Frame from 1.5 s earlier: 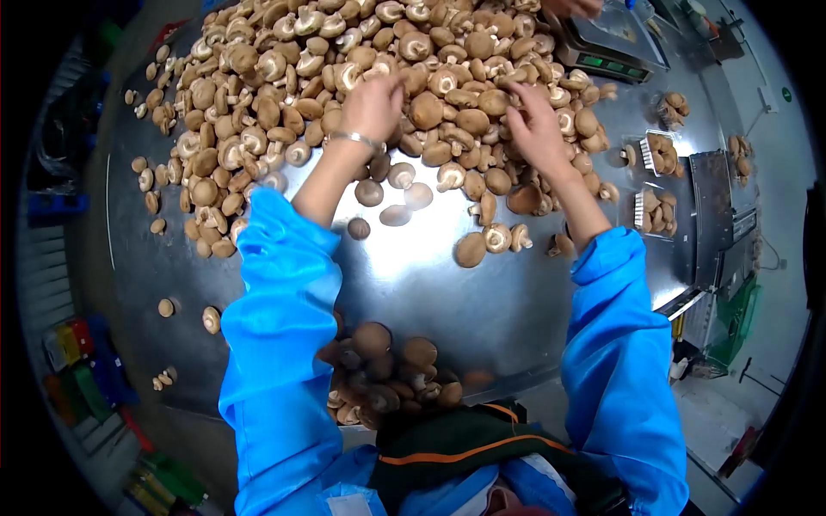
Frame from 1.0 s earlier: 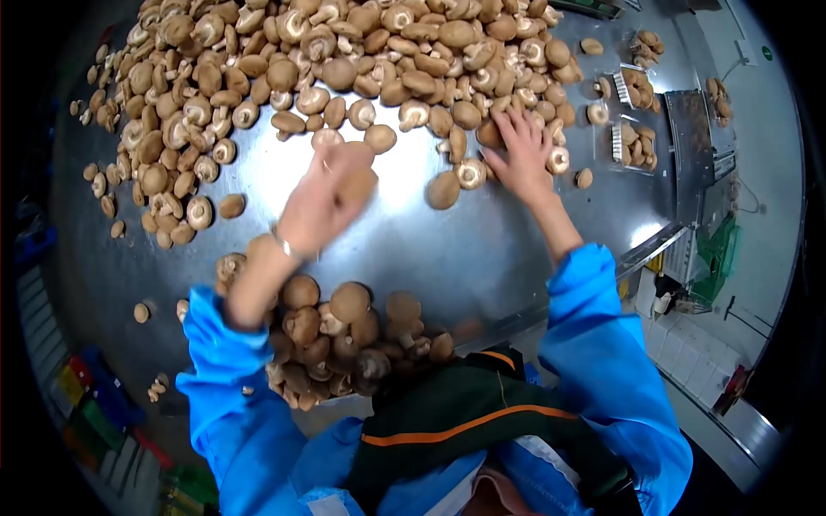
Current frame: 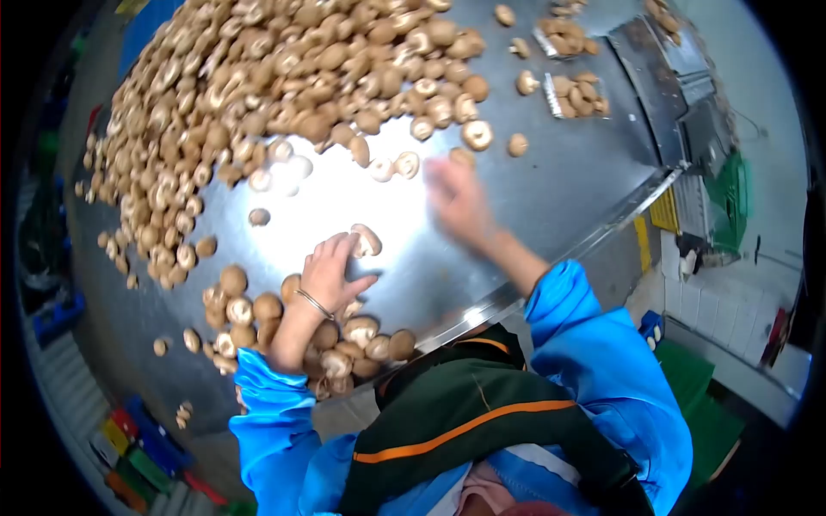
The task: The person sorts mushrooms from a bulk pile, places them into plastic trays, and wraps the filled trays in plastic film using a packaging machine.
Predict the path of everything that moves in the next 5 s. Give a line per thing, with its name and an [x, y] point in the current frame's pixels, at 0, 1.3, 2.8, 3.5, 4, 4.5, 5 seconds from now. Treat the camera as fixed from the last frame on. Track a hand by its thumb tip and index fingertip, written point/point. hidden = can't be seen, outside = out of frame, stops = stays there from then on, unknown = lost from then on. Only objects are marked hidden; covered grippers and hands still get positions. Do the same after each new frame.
brown mushroom: hidden hidden [351, 285] [359, 255] stops
brown mushroom: hidden hidden hidden [424, 25] [413, 34] [409, 20] [358, 268]
left hand: [370, 281]/[357, 238] [290, 102]/[259, 66] [266, 273]/[257, 254] [308, 137]/[278, 126] [324, 102]/[321, 85] [356, 105]/[324, 77] [215, 230]/[224, 241]
right hand: [436, 190]/[435, 171] [470, 41]/[466, 25] [368, 292]/[362, 269] [431, 46]/[440, 15] [421, 51]/[431, 30] [433, 26]/[400, 36] [470, 140]/[477, 121]

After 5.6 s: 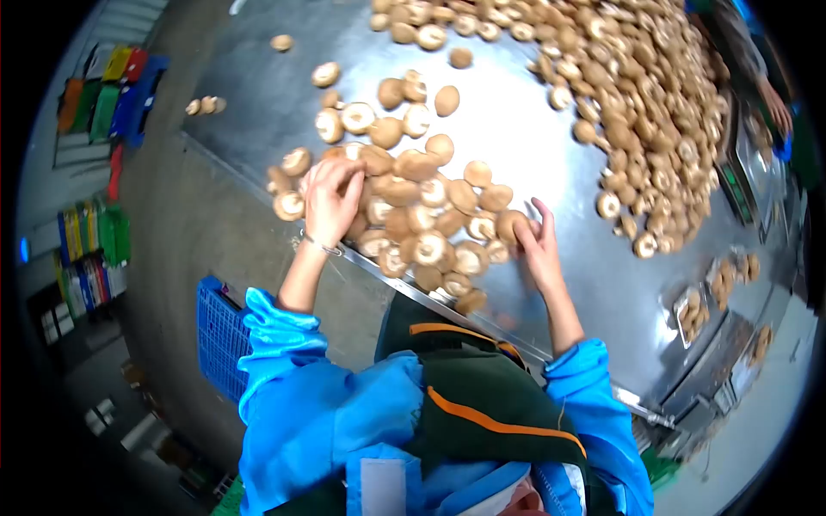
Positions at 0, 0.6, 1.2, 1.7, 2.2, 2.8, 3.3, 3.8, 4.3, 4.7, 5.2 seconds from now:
mushroom with white underside: [327, 74] [355, 67] hidden hidden hidden hidden hidden hidden hidden hidden hidden
brown mushroom: [447, 101] [447, 101] [460, 132] hidden hidden hidden hidden hidden hidden hidden hidden
brown mushroom: [413, 86] [413, 86] [420, 56] hidden hidden hidden hidden hidden hidden hidden hidden
brown mushroom: hidden hidden hidden hidden hidden hidden hidden hidden hidden outside [405, 101]
left hand: [359, 173]/[358, 162] [363, 84]/[366, 57] [415, 60]/[420, 42] [578, 40]/[576, 8] [446, 30]/outside [585, 74]/[589, 57] [559, 54]/[553, 20] [513, 73]/[532, 41] outside [491, 7]/outside [406, 112]/[426, 91]
right hand: [518, 227]/[523, 213] [435, 110]/[444, 78] [450, 126]/[443, 116] [581, 60]/[556, 48] [531, 2]/outside [558, 4]/outside [687, 72]/[695, 62] [701, 110]/[691, 100] [685, 58]/[685, 57] [655, 80]/[669, 76] [421, 142]/[436, 103]

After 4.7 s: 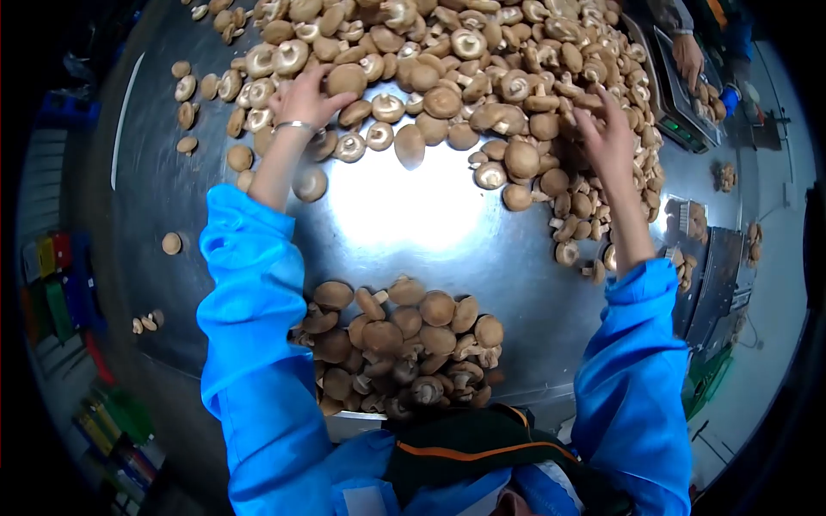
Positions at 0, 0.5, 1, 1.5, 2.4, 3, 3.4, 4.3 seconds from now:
brown mushroom: [345, 81] [324, 285] [316, 263] hidden hidden hidden hidden hidden
large brown mushroom: [409, 146] [409, 146] [422, 145] [380, 313] hidden hidden hidden hidden
small pale mushroom: hidden hidden hidden hidden hidden [412, 161] [316, 168] hidden
left hand: [351, 101]/[330, 69] [335, 316]/[339, 274] [282, 149]/[263, 119] [352, 302]/[363, 267] [482, 66]/[460, 26] [404, 180]/[413, 140] [318, 198]/[309, 159] [372, 155]/[357, 101]
right hand: [581, 109]/[595, 91] [366, 336]/[356, 284] [417, 167]/[423, 125] [403, 239]/[395, 215] [514, 118]/[511, 85] [409, 222]/[410, 183] [390, 230]/[382, 196] [503, 116]/[492, 77]

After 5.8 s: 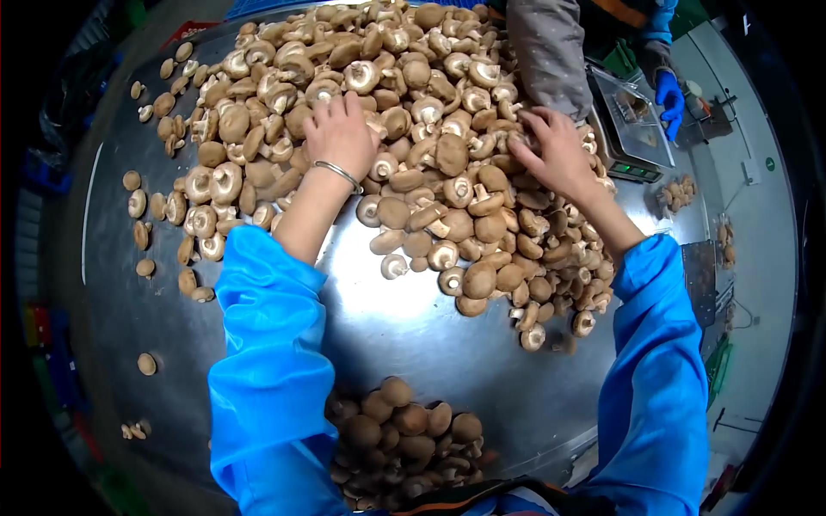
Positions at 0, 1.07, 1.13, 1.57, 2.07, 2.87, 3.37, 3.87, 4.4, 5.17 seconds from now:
large brown mushroom: hidden [404, 238] [404, 238] [484, 289] [405, 423] hidden hidden hidden hidden hidden
brown mushroom: hidden hidden hidden [341, 140] [377, 148] hidden hidden hidden hidden hidden
left hand: [365, 129]/[353, 95] [375, 160]/[370, 132] [376, 160]/[370, 131] [353, 147]/[347, 137] [394, 160]/[375, 135] [367, 471]/[346, 436] outside [552, 452]/[543, 442] [374, 334]/[327, 312] [492, 464]/[484, 453]
right hand: [517, 144]/[526, 113] [457, 255]/[454, 218] [448, 255]/[446, 215] [512, 277]/[464, 272] [449, 391]/[451, 360] [413, 505]/[406, 481] outside outside/[588, 514] [592, 361]/[596, 339] [508, 452]/[499, 432]

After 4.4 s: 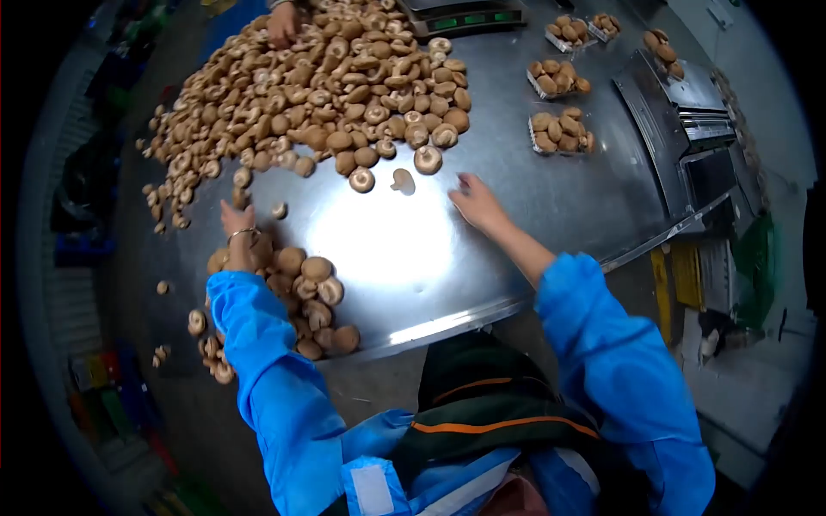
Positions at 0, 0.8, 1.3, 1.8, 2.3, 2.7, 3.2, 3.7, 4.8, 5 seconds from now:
clear plastic tray of mushrooms: [662, 52] [662, 52] [662, 52] [662, 52] [667, 62] [724, 91] [717, 87] [712, 90] stops
left hand: [250, 206]/[221, 197] [292, 277]/[280, 262] [475, 283]/[465, 257] [720, 233]/[711, 232] [676, 59]/[661, 27] [719, 86]/[720, 64] [712, 88]/[702, 63] [708, 87]/[708, 79] [706, 93]/[702, 86] [709, 96]/[704, 85]
right hand: [450, 194]/[460, 175] [332, 283]/[325, 263] [617, 349]/[611, 347] [714, 304]/[708, 296] [744, 227]/[741, 223] [742, 117]/[738, 108] [723, 95]/[716, 75] [711, 83]/[704, 69] [715, 92]/[709, 73] [716, 93]/[711, 75]

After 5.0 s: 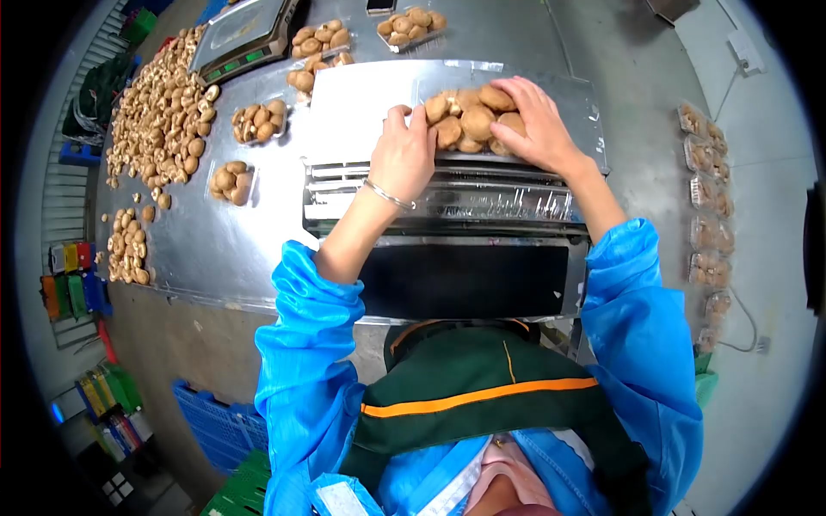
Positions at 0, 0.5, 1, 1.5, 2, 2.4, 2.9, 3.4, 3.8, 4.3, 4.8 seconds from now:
clear plastic tray of mushrooms: [472, 121] [476, 122] [476, 122] [475, 120] [463, 289] [470, 272] [442, 335] [536, 325] [683, 340] [693, 310] hidden
sheet of clear plastic film: [471, 204] [466, 201] [472, 255] [474, 125] [465, 272] [467, 262] [443, 336] [507, 313] [678, 339] [691, 311] hidden
left hand: [431, 133]/[419, 109] [390, 196]/[363, 201] [287, 236]/[299, 260] [417, 70]/[433, 83] [369, 285]/[394, 274] [367, 246]/[376, 257] [407, 323]/[418, 323] [487, 302]/[492, 262] [623, 319]/[645, 290] [538, 212]/[528, 186] [229, 261]/[223, 265]
right hand: [496, 125]/[497, 82] [548, 204]/[570, 204] [658, 218]/[659, 230] [518, 81]/[504, 90] [537, 258]/[515, 241] [534, 285]/[528, 295] [478, 330]/[481, 322] [581, 371]/[563, 314] [686, 348]/[682, 341] [693, 322]/[694, 325] [676, 230]/[674, 212]

